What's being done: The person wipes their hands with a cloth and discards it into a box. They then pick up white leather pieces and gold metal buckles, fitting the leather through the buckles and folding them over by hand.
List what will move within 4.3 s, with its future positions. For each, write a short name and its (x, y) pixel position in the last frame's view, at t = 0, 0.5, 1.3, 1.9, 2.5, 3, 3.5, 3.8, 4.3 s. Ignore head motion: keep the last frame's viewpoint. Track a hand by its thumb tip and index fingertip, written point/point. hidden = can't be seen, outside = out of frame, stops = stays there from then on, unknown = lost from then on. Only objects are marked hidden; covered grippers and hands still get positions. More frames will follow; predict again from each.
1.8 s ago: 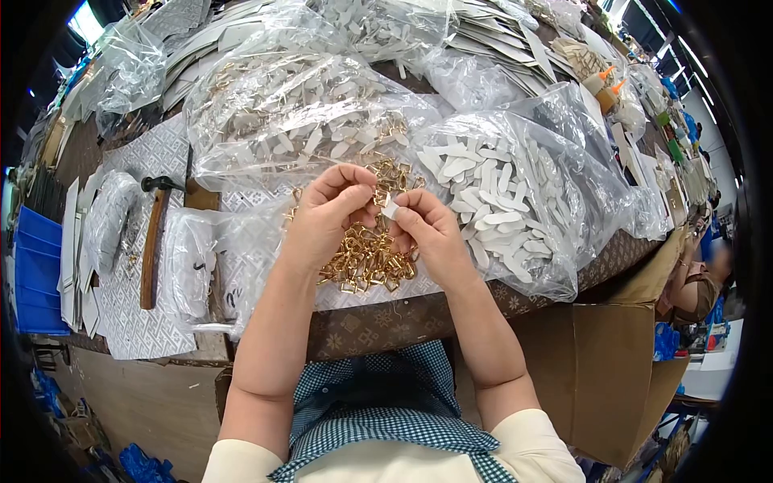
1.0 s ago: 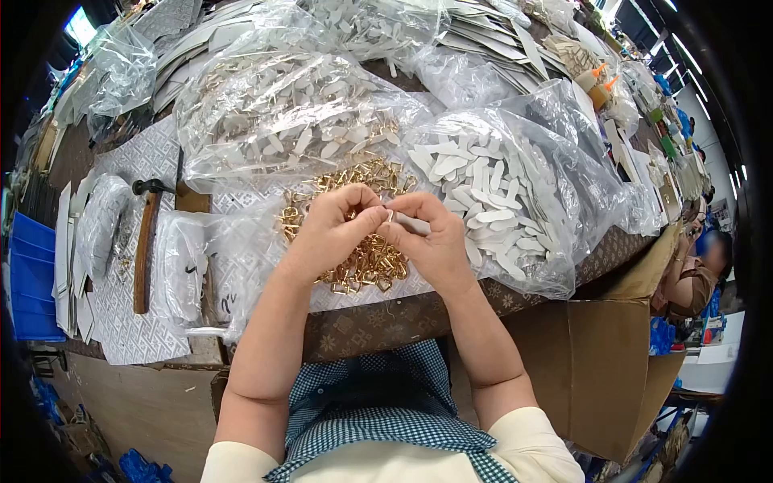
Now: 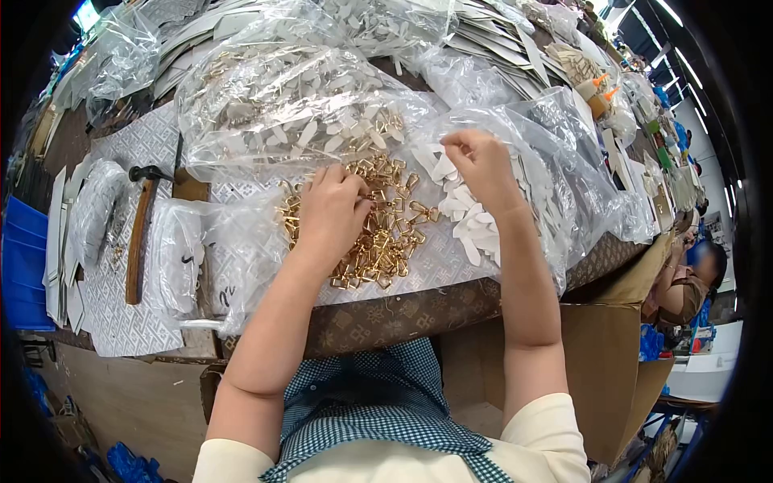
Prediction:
white leather strip: hidden (431, 174) (408, 204) (418, 227) (388, 198) hidden hidden hidden hidden
gold metal buckle: hidden (391, 187) (407, 204) (398, 220) hidden hidden hidden hidden hidden
white leather strip: hidden hidden hidden hidden hidden hidden (427, 185) (412, 199) (421, 213)
left hand: (363, 203)/(360, 192) (380, 189)/(383, 180) (395, 206)/(402, 194) (397, 209)/(392, 215) (369, 182)/(368, 196) (371, 189)/(367, 177) (386, 204)/(379, 197) (391, 202)/(395, 186) (396, 204)/(393, 199)
right hand: (450, 150)/(447, 138) (438, 186)/(441, 180) (418, 205)/(412, 206) (395, 231)/(403, 209) (388, 200)/(387, 189) (395, 120)/(402, 92) (428, 195)/(434, 188) (423, 200)/(416, 197) (406, 217)/(404, 196)

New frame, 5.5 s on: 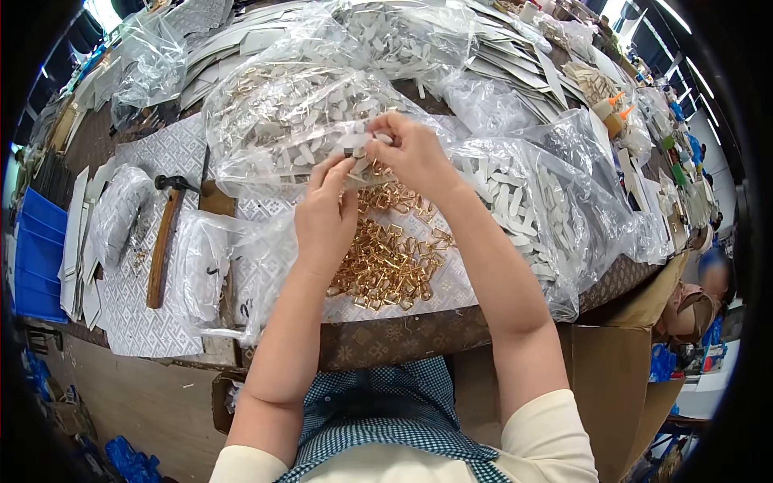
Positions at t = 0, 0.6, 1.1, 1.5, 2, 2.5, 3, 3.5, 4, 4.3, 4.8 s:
pile of gold metal buckles: (380, 250) (367, 252) (369, 270) (374, 271) (385, 265) stops
white leather strip: hidden hidden hidden hidden hidden hidden hidden hidden hidden (512, 244) (463, 245)
left hand: (348, 190)/(349, 161) (330, 170)/(333, 164) (328, 170)/(332, 165) (331, 176)/(333, 168) (348, 205)/(345, 197) (349, 204)/(347, 199) (345, 193)/(343, 189) (387, 222)/(380, 209) (394, 248)/(374, 234) (389, 251)/(373, 240) (378, 245)/(377, 232)
right hand: (369, 148)/(373, 127) (361, 203)/(363, 166) (359, 252)/(357, 222) (342, 262)/(340, 247) (389, 166)/(402, 145) (367, 107)/(373, 110) (387, 141)/(391, 141) (431, 183)/(428, 179) (505, 249)/(505, 236) (505, 250)/(507, 239) (466, 249)/(472, 246)

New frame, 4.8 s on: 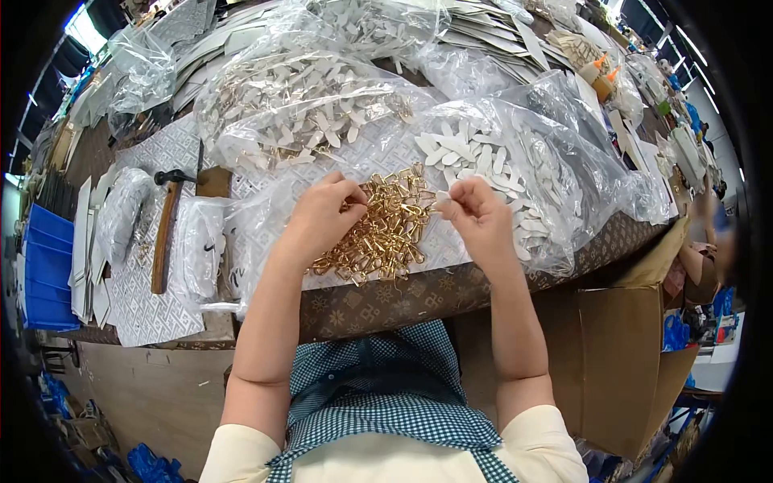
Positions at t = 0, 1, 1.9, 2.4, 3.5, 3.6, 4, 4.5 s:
white leather strip: (442, 199) (397, 219) (378, 199) hidden hidden hidden hidden hidden
gold metal buckle: (365, 204) (382, 212) (370, 198) hidden hidden hidden hidden hidden
white leather strip: hidden hidden hidden (453, 150) (387, 206) (391, 207) (409, 225) (393, 214)
gold metal buckle: hidden hidden hidden hidden (383, 202) (391, 206) (390, 220) hidden
left hand: (361, 209)/(359, 196) (377, 212)/(375, 209) (365, 188)/(365, 194) (341, 155)/(335, 138) (374, 197)/(375, 188) (381, 202)/(380, 198) (384, 215)/(380, 221) (378, 206)/(378, 213)
right hand: (445, 202)/(451, 200) (383, 220)/(381, 197) (373, 203)/(383, 189) (452, 145)/(456, 143) (395, 208)/(394, 204) (398, 207)/(397, 200) (385, 230)/(394, 210) (393, 220)/(402, 211)

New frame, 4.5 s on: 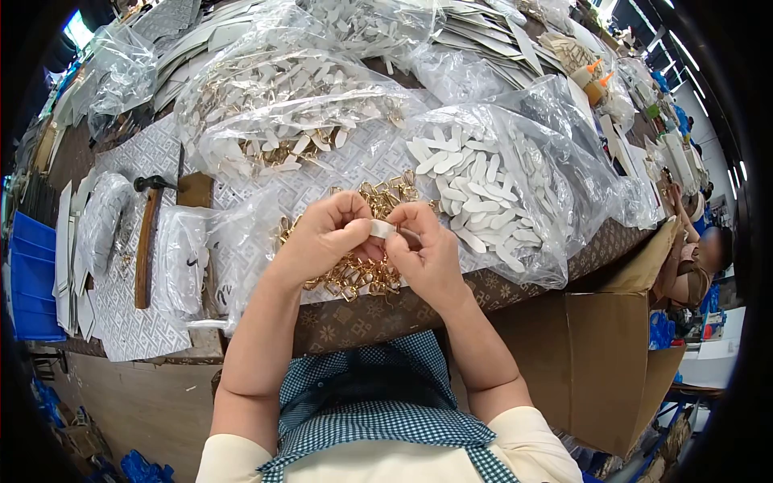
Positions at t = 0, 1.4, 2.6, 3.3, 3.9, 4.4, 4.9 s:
white leather strip: hidden (397, 215) (403, 246) (392, 225) hidden hidden hidden
gold metal buckle: hidden (371, 197) (386, 238) (377, 221) hidden hidden hidden
white leather strip: hidden hidden hidden hidden (425, 160) (378, 225) (384, 231)
gold metal buckle: hidden hidden hidden hidden (364, 209) (375, 219) (383, 229)
left hand: (371, 222)/(371, 228) (369, 201)/(361, 201) (384, 225)/(377, 235) (364, 204)/(362, 213) (359, 222)/(358, 207) (367, 212)/(367, 207) (375, 222)/(378, 218)
right hand: (386, 235)/(395, 225) (403, 217)/(403, 213) (373, 248)/(389, 229) (370, 232)/(389, 207) (428, 166)/(425, 160) (387, 228)/(381, 217) (392, 231)/(387, 211)

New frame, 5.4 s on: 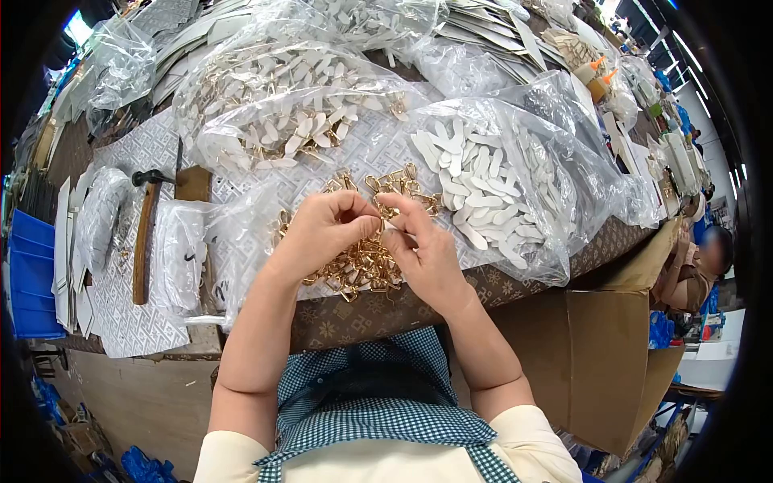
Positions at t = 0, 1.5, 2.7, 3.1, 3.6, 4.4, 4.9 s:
white leather strip: hidden hidden (399, 207) (403, 212) (402, 209) (400, 213) (377, 180)
gold metal buckle: hidden hidden (392, 197) (397, 209) (391, 213) (389, 212) (363, 182)
left hand: (374, 221)/(371, 221) (327, 167)/(325, 154) (388, 194)/(388, 196) (397, 206)/(393, 204) (393, 201)/(390, 208) (386, 195)/(385, 207) (309, 148)/(320, 148)
right hand: (389, 235)/(388, 198) (422, 152)/(429, 147) (411, 212)/(414, 203) (411, 217)/(412, 205) (406, 218)/(407, 191) (389, 219)/(403, 204) (361, 133)/(364, 114)

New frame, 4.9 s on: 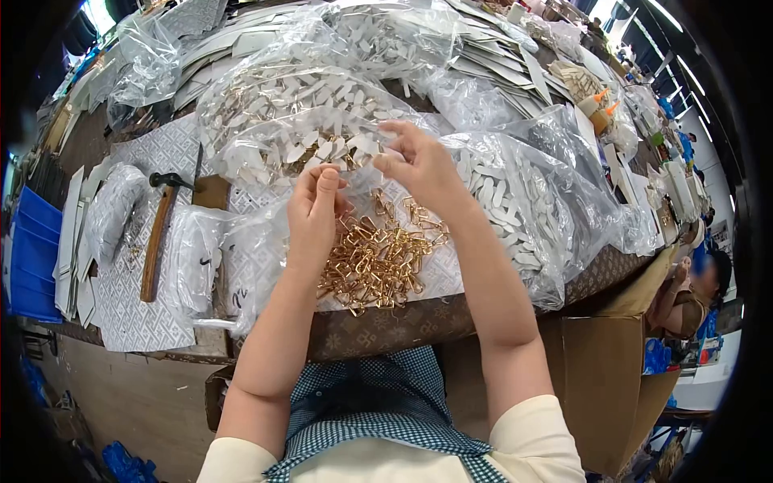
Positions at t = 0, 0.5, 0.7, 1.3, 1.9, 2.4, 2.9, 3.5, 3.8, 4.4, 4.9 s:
white leather strip: (389, 205) (372, 179) stops
gold metal buckle: (375, 204) (354, 179) stops
white leather strip: hidden hidden (435, 182) (413, 226) (421, 245) (402, 229) hidden hidden hidden hidden hidden
gold metal buckle: hidden hidden (390, 212) (406, 223) (411, 239) (394, 224) hidden hidden hidden hidden hidden
white leather strip: hidden hidden hidden hidden hidden hidden hidden (433, 181) (421, 207) (404, 222) (423, 247)
gold metal buckle: hidden hidden hidden hidden hidden hidden hidden (387, 200) (395, 204) (403, 222) (406, 239)
left hand: (331, 170)/(340, 171) (391, 224)/(382, 211) (387, 220)/(376, 211) (390, 211)/(394, 209) (400, 237)/(394, 240) (390, 221)/(391, 229) (373, 205)/(362, 195) (380, 209)/(378, 200) (386, 209)/(395, 195) (395, 217)/(394, 215) (402, 232)/(399, 238)
right hand: (379, 160)/(382, 142) (438, 179)/(443, 173) (438, 180)/(439, 172) (414, 234)/(410, 219) (404, 247)/(409, 228) (409, 239)/(407, 224) (409, 159)/(411, 138) (433, 181)/(437, 176) (431, 203)/(426, 204) (414, 222)/(413, 219) (403, 250)/(410, 229)

